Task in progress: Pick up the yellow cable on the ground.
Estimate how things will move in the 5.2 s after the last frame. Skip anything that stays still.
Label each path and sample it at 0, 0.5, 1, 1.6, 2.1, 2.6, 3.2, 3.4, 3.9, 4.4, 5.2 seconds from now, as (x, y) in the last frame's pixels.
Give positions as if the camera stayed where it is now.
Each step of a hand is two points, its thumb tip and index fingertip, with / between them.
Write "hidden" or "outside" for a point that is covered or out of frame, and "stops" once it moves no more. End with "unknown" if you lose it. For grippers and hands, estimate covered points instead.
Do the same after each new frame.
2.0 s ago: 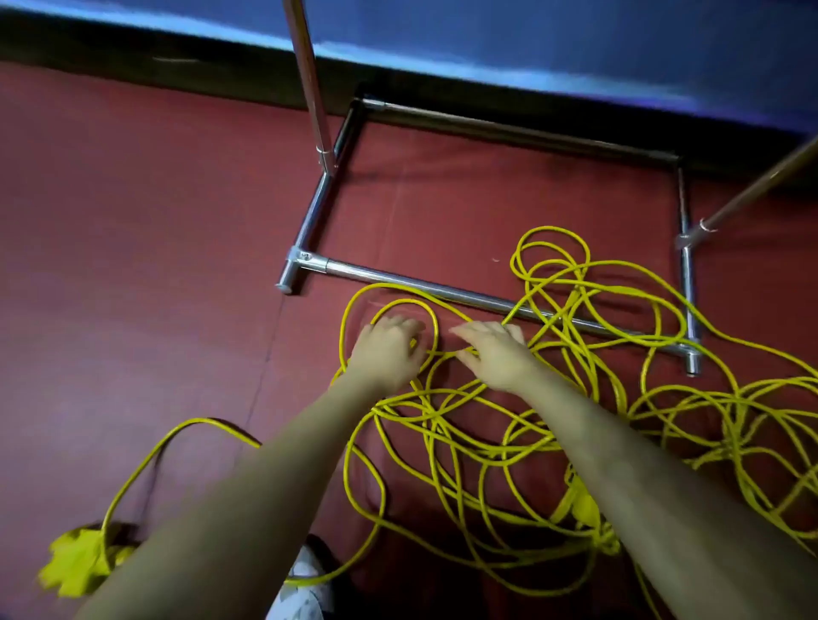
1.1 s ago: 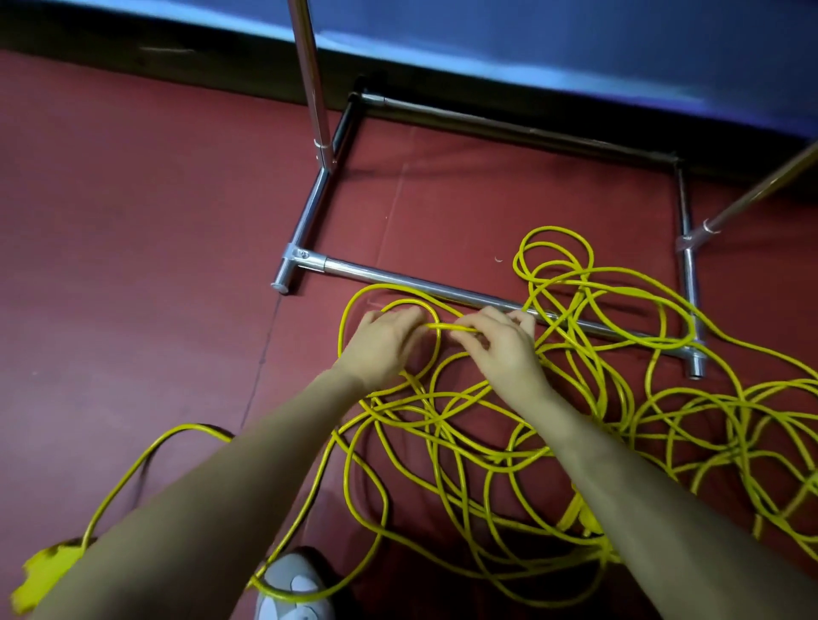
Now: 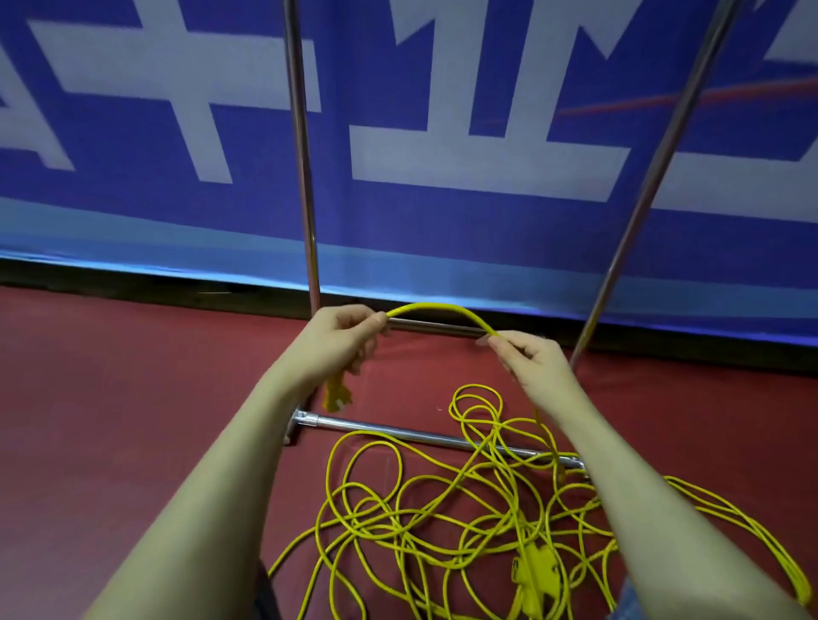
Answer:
yellow extension cable: (470, 492) (474, 476) (462, 473) (464, 481) (465, 486) (451, 489) (437, 483) (435, 483) (442, 479) (443, 476) (454, 468)
left hand: (385, 310)/(387, 335) (371, 294)/(383, 310) (383, 303)/(395, 310) (363, 318)/(365, 341) (349, 292)/(359, 314) (323, 273)/(328, 306) (307, 324)/(313, 342) (325, 317)/(330, 333) (325, 295)/(331, 308) (369, 310)/(367, 335) (405, 310)/(407, 312)
right hand: (490, 340)/(476, 341) (482, 358)/(475, 367) (449, 322)/(439, 340) (470, 358)/(460, 369) (473, 364)/(464, 376) (434, 309)/(423, 317) (423, 365)/(415, 376) (404, 345)/(397, 360) (424, 353)/(420, 372) (462, 298)/(448, 304) (432, 332)/(413, 351)

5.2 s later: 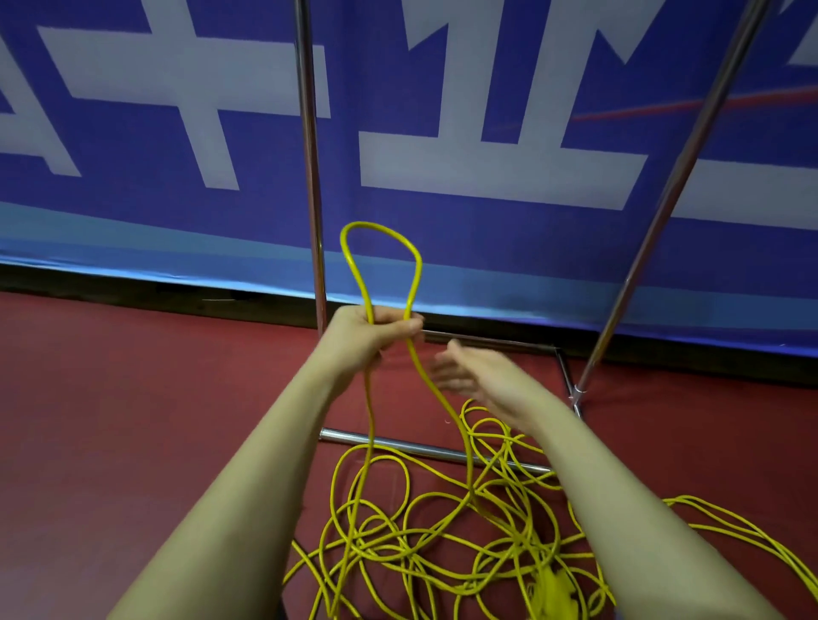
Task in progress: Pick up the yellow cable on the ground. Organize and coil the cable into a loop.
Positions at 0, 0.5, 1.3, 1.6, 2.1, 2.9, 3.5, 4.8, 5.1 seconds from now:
yellow extension cable: (472, 493) (466, 490) (463, 499) (457, 500) (459, 498) (453, 509) (450, 514) stops
left hand: (418, 322)/(420, 324) (363, 343)/(343, 325) (374, 307)/(380, 311) (360, 303)/(372, 316) (340, 289)/(332, 319) (322, 325)/(323, 350) (344, 310)/(341, 337) (349, 323)/(351, 350) (381, 328)/(376, 352)
right hand: (445, 345)/(425, 365) (452, 322)/(435, 323) (428, 381)/(422, 390) (428, 363)/(426, 382) (459, 368)/(461, 392) (457, 380)/(451, 394) (439, 376)/(433, 392) (435, 354)/(434, 373) (421, 356)/(416, 374)

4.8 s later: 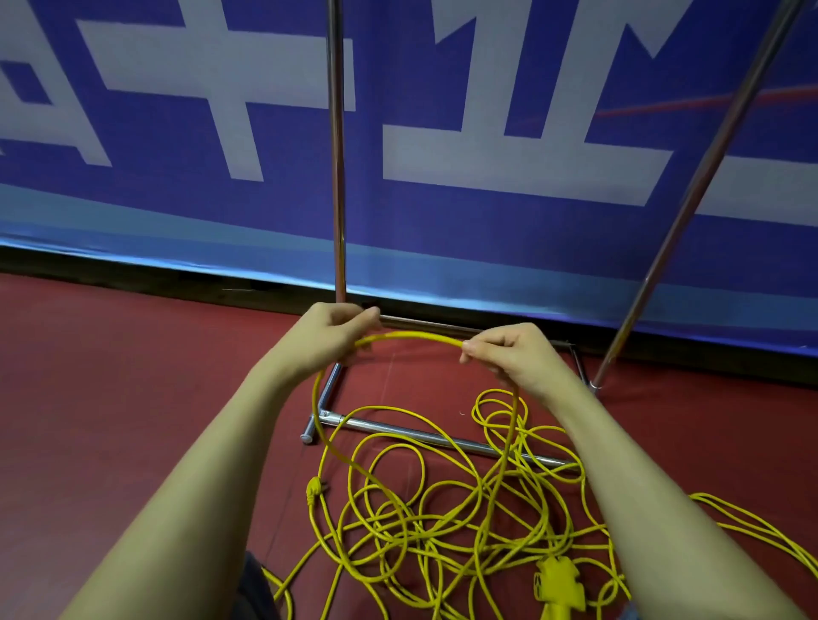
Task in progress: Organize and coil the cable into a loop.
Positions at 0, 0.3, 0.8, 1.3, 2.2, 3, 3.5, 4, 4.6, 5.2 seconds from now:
left hand: (379, 309)/(379, 335) (411, 314)/(406, 337) (344, 313)/(355, 333) (326, 268)/(340, 286) (355, 288)/(352, 314) (404, 321)/(394, 335) (377, 313)/(369, 333) (387, 279)/(395, 295) (436, 354)/(419, 372) (389, 307)/(399, 323)
right hand: (462, 341)/(460, 359) (449, 341)/(444, 359) (478, 353)/(482, 379) (466, 358)/(464, 378) (468, 368)/(465, 377) (460, 351)/(459, 364) (476, 364)/(467, 377) (468, 344)/(462, 362) (463, 346)/(463, 354) (496, 339)/(487, 347)

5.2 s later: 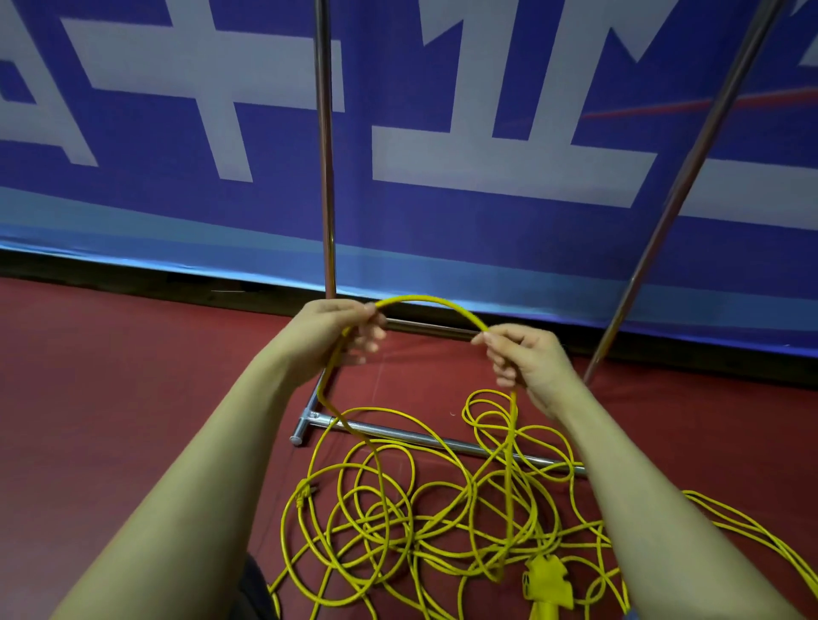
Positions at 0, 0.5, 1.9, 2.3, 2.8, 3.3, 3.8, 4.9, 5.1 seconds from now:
yellow extension cable: (470, 490) (470, 487) (468, 486) (467, 481) (461, 481) (453, 494) (458, 508) (447, 493) (452, 463)
left hand: (375, 307)/(385, 323) (362, 269)/(376, 286) (390, 297)/(394, 318) (406, 333)/(407, 358) (365, 274)/(378, 300) (402, 280)/(414, 295) (415, 308)/(422, 326) (414, 289)/(421, 311) (404, 276)/(414, 296)
right hand: (482, 339)/(473, 347) (462, 341)/(457, 361) (470, 349)/(462, 363) (459, 350)/(455, 361) (469, 363)/(461, 379) (470, 298)/(462, 324) (468, 329)/(462, 353) (456, 326)/(446, 351) (476, 350)/(469, 372)

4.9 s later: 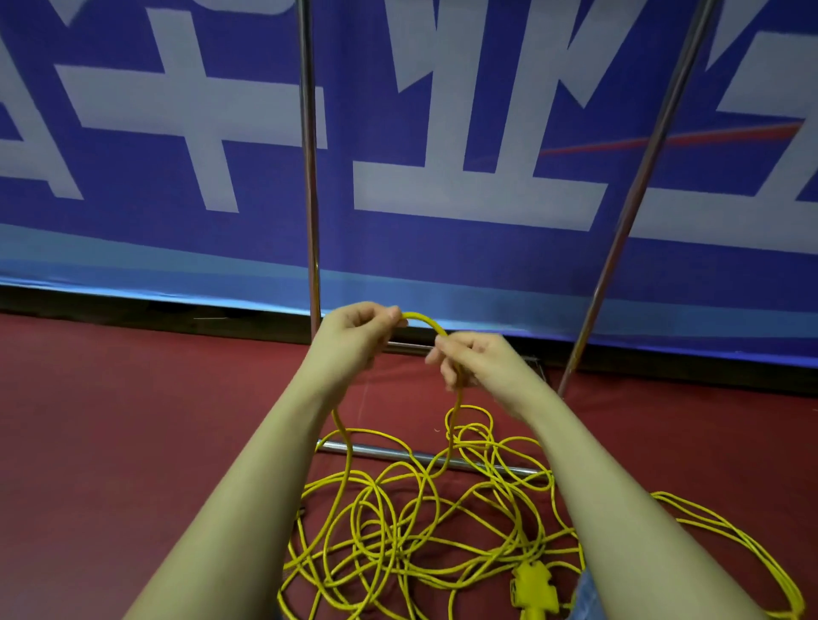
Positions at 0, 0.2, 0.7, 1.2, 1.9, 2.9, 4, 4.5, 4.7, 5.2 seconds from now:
yellow extension cable: (432, 492) (436, 466) (451, 446) (450, 461) (471, 493) (463, 487) (470, 490) (475, 486) stops
left hand: (395, 308)/(403, 327) (387, 297)/(396, 314) (439, 328)/(437, 351) (408, 300)/(414, 319) (409, 295)/(410, 316) (358, 306)/(367, 324) (387, 337)/(393, 355) (405, 312)/(410, 331) (386, 297)/(395, 315) (425, 330)/(426, 342)
right hand: (435, 339)/(427, 362) (454, 362)/(449, 382) (451, 331)/(452, 343) (463, 359)/(461, 378) (451, 329)/(450, 357) (471, 359)/(471, 379) (487, 353)/(482, 368) (469, 356)/(468, 375) (473, 360)/(471, 378) (465, 344)/(465, 365)

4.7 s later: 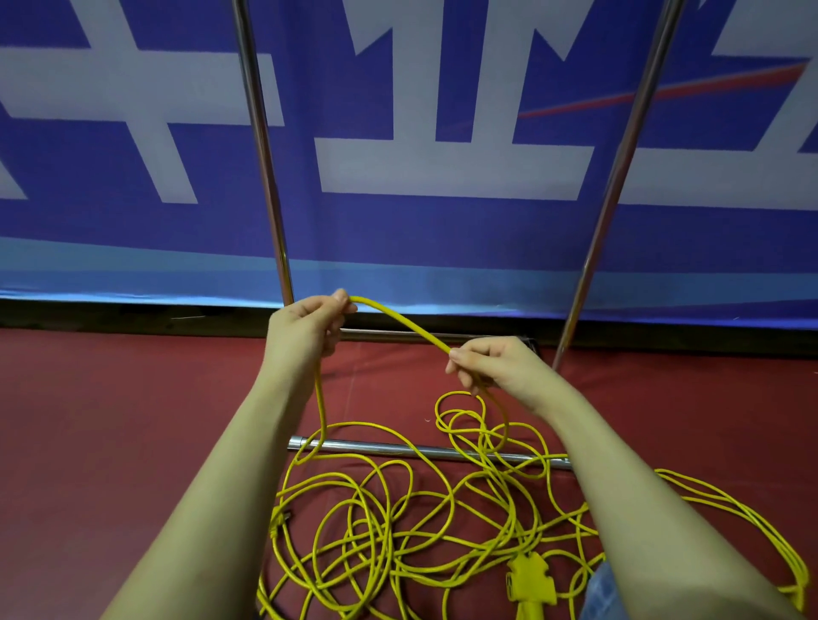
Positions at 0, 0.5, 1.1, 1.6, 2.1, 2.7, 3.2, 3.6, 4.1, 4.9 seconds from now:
left hand: (344, 290)/(356, 311) (390, 325)/(393, 339) (323, 289)/(330, 313) (366, 322)/(370, 351) (404, 340)/(395, 365) (332, 313)/(348, 335) (391, 309)/(389, 339) (333, 301)/(346, 321) (398, 335)/(399, 358) (382, 324)/(397, 341)
right hand: (447, 355)/(446, 375) (436, 339)/(436, 362) (456, 365)/(462, 386) (451, 340)/(459, 368) (425, 345)/(432, 371) (458, 313)/(462, 348) (436, 319)/(428, 361) (439, 360)/(439, 387) (419, 341)/(426, 369) (465, 309)/(472, 342)

